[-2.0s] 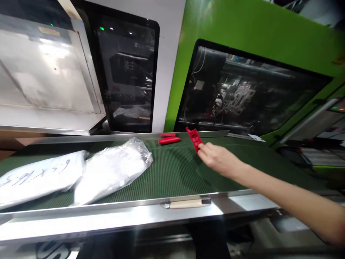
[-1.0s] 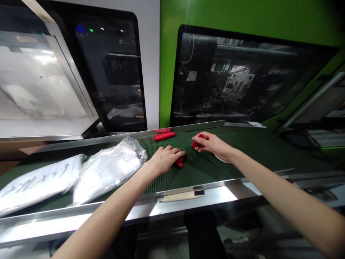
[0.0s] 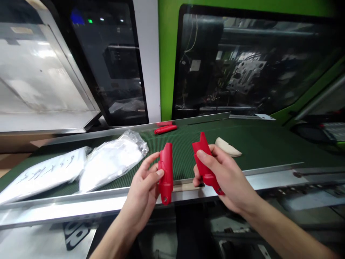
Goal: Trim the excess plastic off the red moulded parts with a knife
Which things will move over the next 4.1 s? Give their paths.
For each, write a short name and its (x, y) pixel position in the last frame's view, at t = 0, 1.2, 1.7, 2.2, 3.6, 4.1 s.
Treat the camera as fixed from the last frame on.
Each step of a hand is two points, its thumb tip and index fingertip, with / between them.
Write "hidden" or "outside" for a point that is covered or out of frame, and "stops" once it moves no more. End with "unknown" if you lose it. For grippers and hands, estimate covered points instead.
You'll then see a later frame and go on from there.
red moulded plastic shell: (166, 173) (136, 237) (136, 251) outside outside outside
red moulded plastic shell: (207, 164) (153, 184) (165, 158) (174, 156) (175, 163) (175, 163)
knife with pale wooden handle: (187, 186) (187, 186) (187, 186) (187, 186) (163, 244) (156, 250)
left hand: (164, 167)/(160, 155) (127, 227)/(132, 199) unknown
right hand: (198, 150)/(200, 157) (157, 195)/(158, 180) (172, 162)/(169, 152) (179, 156)/(177, 152) (167, 257)/(147, 251) outside/(145, 258)

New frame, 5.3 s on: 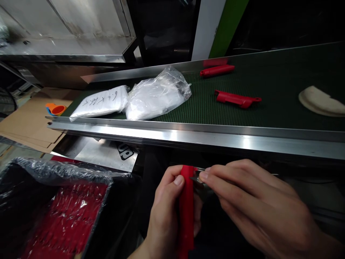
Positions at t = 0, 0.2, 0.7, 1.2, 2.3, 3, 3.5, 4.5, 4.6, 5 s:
red moulded plastic shell: (187, 212) (188, 211) (188, 213) (188, 215) (173, 181) (201, 196) (195, 187) (197, 200) (199, 202) (200, 205)
knife with pale wooden handle: (201, 173) (201, 173) (206, 173) (204, 175) (197, 218) (232, 154) (234, 168) (214, 168) (214, 168) (230, 168)
left hand: (179, 174)/(192, 179) (180, 174)/(194, 180) (181, 177)/(198, 185) (181, 178)/(197, 184) (168, 150)/(177, 152) (223, 196)/(209, 186) (214, 180)/(199, 171) (210, 183)/(212, 181) (212, 184)/(213, 181) (215, 202)/(221, 191)
right hand: (223, 192)/(202, 179) (226, 188)/(205, 176) (228, 184)/(208, 170) (227, 188)/(207, 173) (228, 221)/(203, 215) (221, 157)/(215, 140) (231, 180)/(217, 163) (236, 185)/(223, 170) (235, 184)/(222, 169) (235, 176)/(225, 161)

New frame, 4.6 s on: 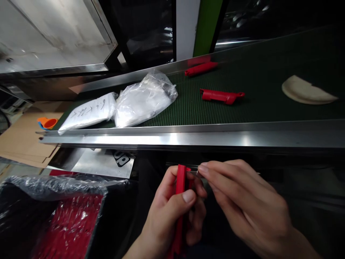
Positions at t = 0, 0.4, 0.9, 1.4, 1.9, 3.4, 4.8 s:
red moulded plastic shell: (180, 210) (179, 213) (176, 228) (175, 238) (193, 251) (164, 173) (187, 102)
knife with pale wooden handle: (196, 173) (213, 170) (219, 175) (217, 176) (245, 144) (194, 207) hidden
left hand: (193, 190)/(196, 186) (194, 210)/(200, 198) (180, 187)/(204, 196) (180, 195)/(210, 214) (198, 231)/(226, 248) (153, 145)/(165, 136) (198, 87)/(189, 85)
right hand: (219, 186)/(202, 174) (220, 177)/(206, 164) (224, 186)/(204, 180) (218, 180)/(202, 185) (249, 159)/(234, 150) (201, 222)/(179, 215) unknown

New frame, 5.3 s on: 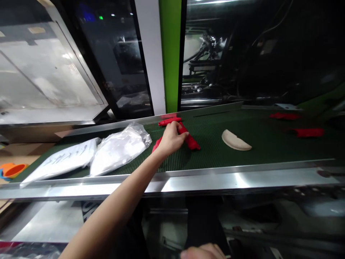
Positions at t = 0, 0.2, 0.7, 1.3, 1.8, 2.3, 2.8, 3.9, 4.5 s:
red moulded plastic shell: (188, 138) (186, 137) (140, 256) outside outside outside (123, 253) (131, 238) outside
knife with pale wooden handle: hidden hidden (160, 210) (148, 221) (146, 223) (143, 235) outside outside (166, 214)
left hand: (188, 134)/(183, 132) (180, 132)/(175, 128) (140, 216)/(149, 219) (134, 234)/(144, 234) (132, 234)/(142, 238) (129, 231)/(139, 234) (123, 216)/(129, 218) (130, 205)/(136, 207) (164, 251)/(157, 246)

